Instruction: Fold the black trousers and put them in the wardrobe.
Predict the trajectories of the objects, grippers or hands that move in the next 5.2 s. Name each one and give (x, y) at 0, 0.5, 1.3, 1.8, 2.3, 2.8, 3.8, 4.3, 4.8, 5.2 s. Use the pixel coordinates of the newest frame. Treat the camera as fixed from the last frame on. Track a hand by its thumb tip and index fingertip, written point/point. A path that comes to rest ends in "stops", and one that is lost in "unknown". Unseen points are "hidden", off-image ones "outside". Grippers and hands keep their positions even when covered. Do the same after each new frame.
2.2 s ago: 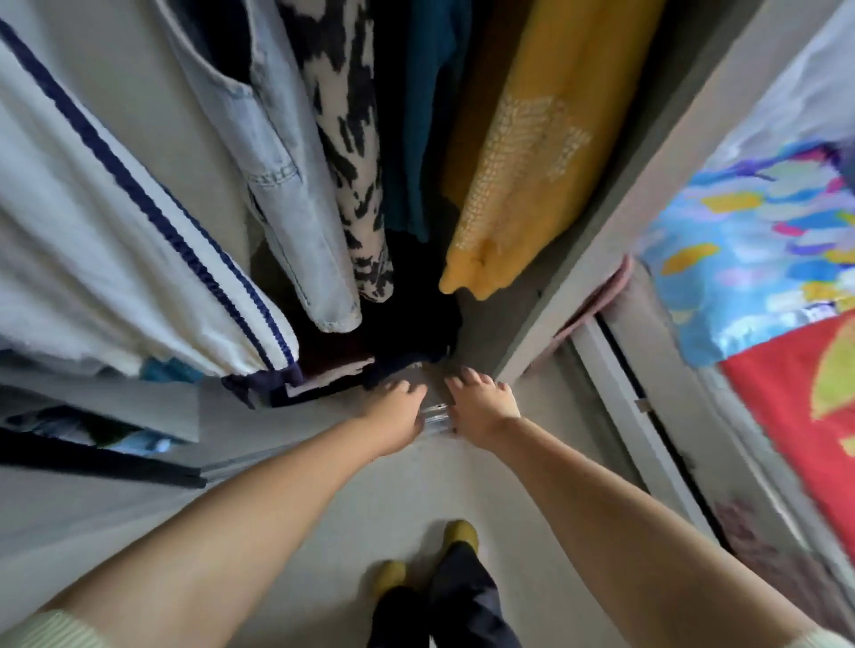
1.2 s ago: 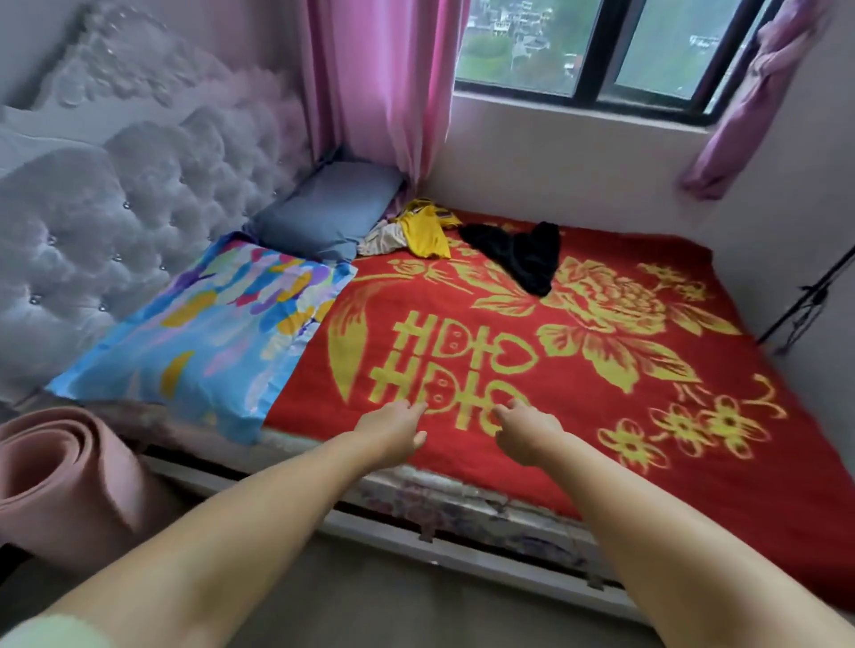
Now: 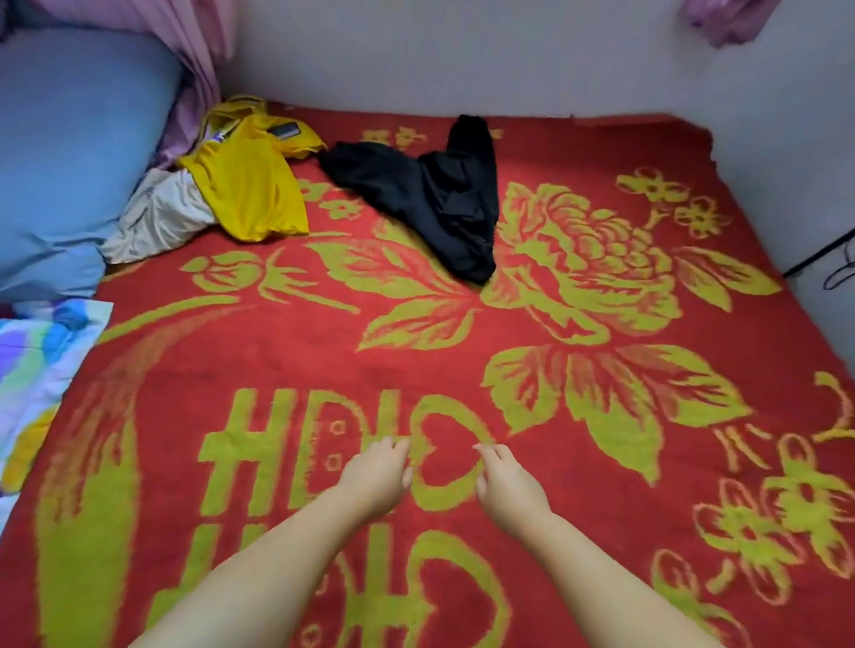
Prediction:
black long-sleeved sweater: (434, 194) (434, 194) (436, 237) (437, 355) (395, 492) outside outside outside (394, 482) outside
left hand: (410, 462)/(407, 434) (443, 377)/(433, 353) (441, 376)/(430, 352) (454, 501)/(437, 458) (398, 585)/(368, 477) unknown
right hand: (482, 471)/(476, 442) (493, 317)/(489, 303) (462, 317)/(445, 312) (451, 485)/(429, 477) (398, 549)/(369, 538) unknown

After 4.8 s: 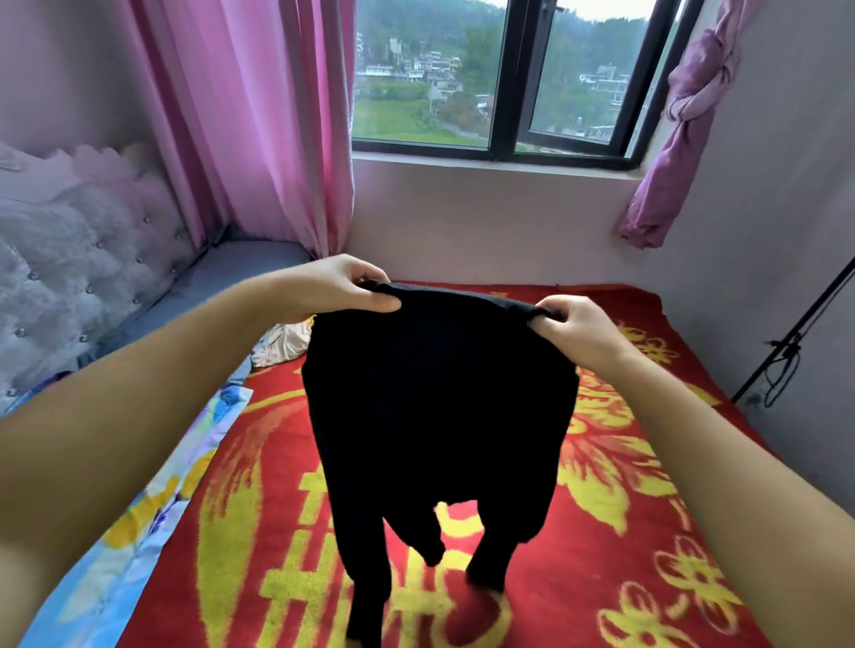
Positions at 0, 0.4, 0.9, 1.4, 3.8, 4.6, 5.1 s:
black long-sleeved sweater: (438, 408) (473, 408) (459, 431) (458, 415) (408, 389) (415, 389) (408, 344)
left hand: (406, 303)/(394, 314) (374, 285)/(370, 306) (411, 287)/(417, 305) (401, 307)/(396, 320) unknown
right hand: (528, 320)/(525, 327) (561, 321)/(548, 328) (544, 278)/(551, 308) (540, 335)/(522, 330) (442, 445)/(428, 433) (489, 504)/(504, 506) (444, 495)/(446, 512)

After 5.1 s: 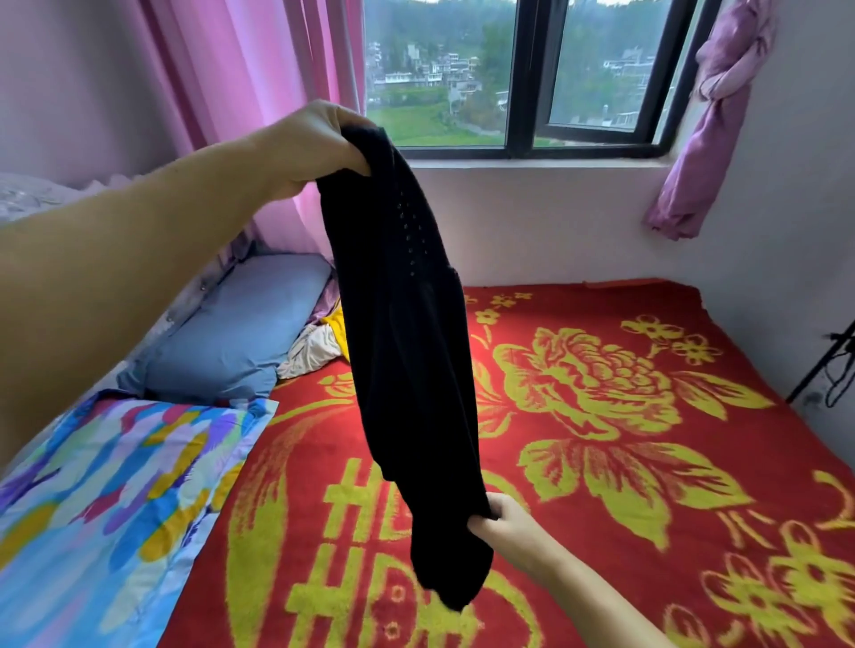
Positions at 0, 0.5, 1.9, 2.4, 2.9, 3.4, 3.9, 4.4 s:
black long-sleeved sweater: (412, 361) (423, 377) (449, 521) (455, 525) (451, 528) (449, 531) (448, 514) (439, 507)
left hand: (364, 180)/(389, 163) (354, 256)/(362, 253) (539, 602)/(540, 556) (518, 599)/(547, 555) (527, 608)/(547, 560) (519, 603)/(549, 558) (497, 559)/(505, 556) (416, 571)/(420, 561)
right hand: (457, 518)/(461, 535) (613, 411)/(593, 403) (637, 534)/(637, 535) (673, 496)/(683, 491) (643, 534)/(654, 534) (632, 510)/(650, 523) (570, 427)/(575, 421) (461, 502)/(463, 481)

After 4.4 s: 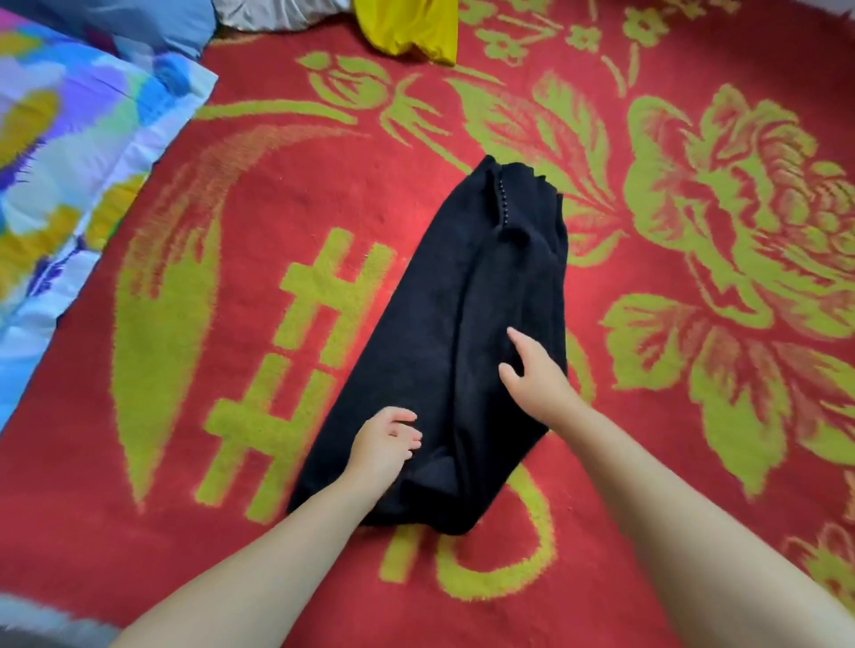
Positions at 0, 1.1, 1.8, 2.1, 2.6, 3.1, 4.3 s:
black long-sleeved sweater: (461, 354) (453, 476) (471, 398) (474, 390) (485, 427) (482, 389) (480, 360)
left hand: (403, 434)/(413, 420) outside (379, 521)/(424, 452) (370, 466)/(431, 430) (390, 392)/(408, 398) (454, 379)/(446, 331) (413, 377)/(457, 339)
right hand: (499, 363)/(509, 327) (489, 618)/(473, 599) (494, 563)/(471, 475) (508, 501)/(476, 439) (546, 421)/(514, 389) (478, 393)/(493, 353) (528, 408)/(510, 350)

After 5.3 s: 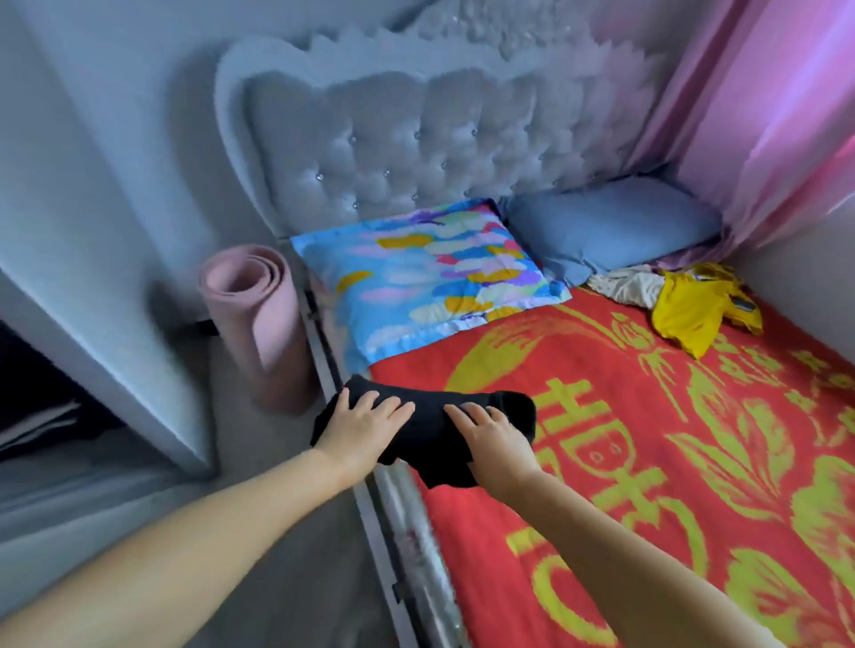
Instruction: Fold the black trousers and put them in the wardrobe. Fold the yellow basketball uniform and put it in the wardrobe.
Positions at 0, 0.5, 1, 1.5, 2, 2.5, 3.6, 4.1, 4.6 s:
black long-sleeved sweater: (427, 428) outside outside outside (68, 361) (97, 358) outside hidden hidden
left hand: (370, 435)/(407, 390) outside outside outside (38, 359)/(53, 348) (84, 385)/(77, 351) outside outside/(55, 388) (287, 478)/(329, 442)
right hand: (470, 455)/(449, 398) outside outside outside (90, 339)/(68, 316) (125, 368)/(101, 340) outside (64, 483)/(103, 449) (386, 591)/(410, 540)

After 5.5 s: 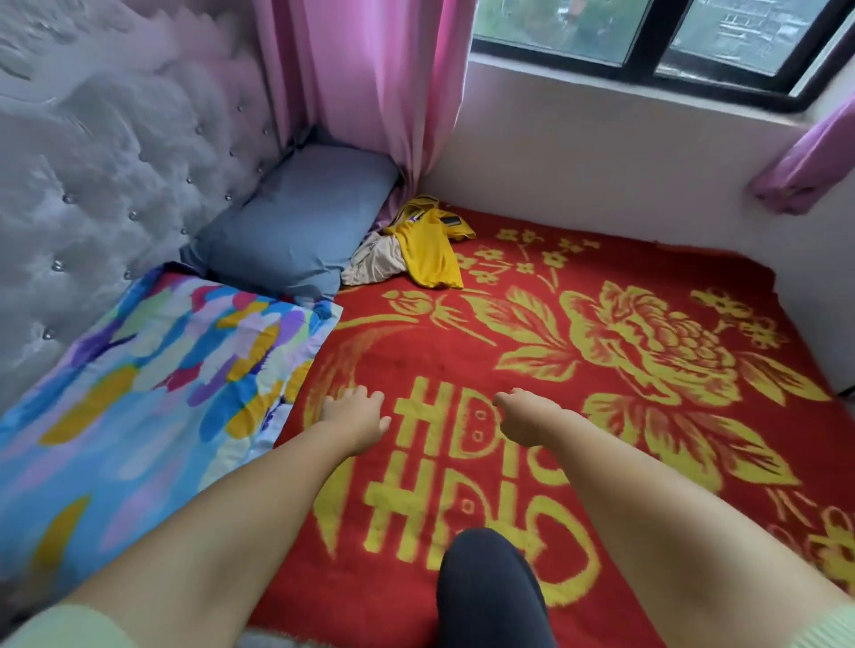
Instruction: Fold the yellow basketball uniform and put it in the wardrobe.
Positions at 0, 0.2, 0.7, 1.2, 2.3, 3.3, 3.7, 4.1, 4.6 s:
yellow basketball jersey: (430, 243) (430, 243) (430, 243) (432, 263) (484, 377) (701, 534) (740, 493) (691, 484) (694, 450)
left hand: (389, 412)/(376, 396) (393, 353)/(379, 345) (420, 341)/(413, 329) (418, 346)/(412, 335) (479, 418)/(477, 421) (796, 431)/(765, 420) (778, 393)/(801, 411) (834, 365)/outside (655, 309)/(671, 310)
right hand: (512, 413)/(498, 401) (492, 341)/(481, 338) (442, 305)/(436, 299) (453, 282)/(450, 284) (521, 399)/(526, 409) (790, 399)/(784, 419) (852, 397)/(827, 393) (827, 378)/(806, 353) outside

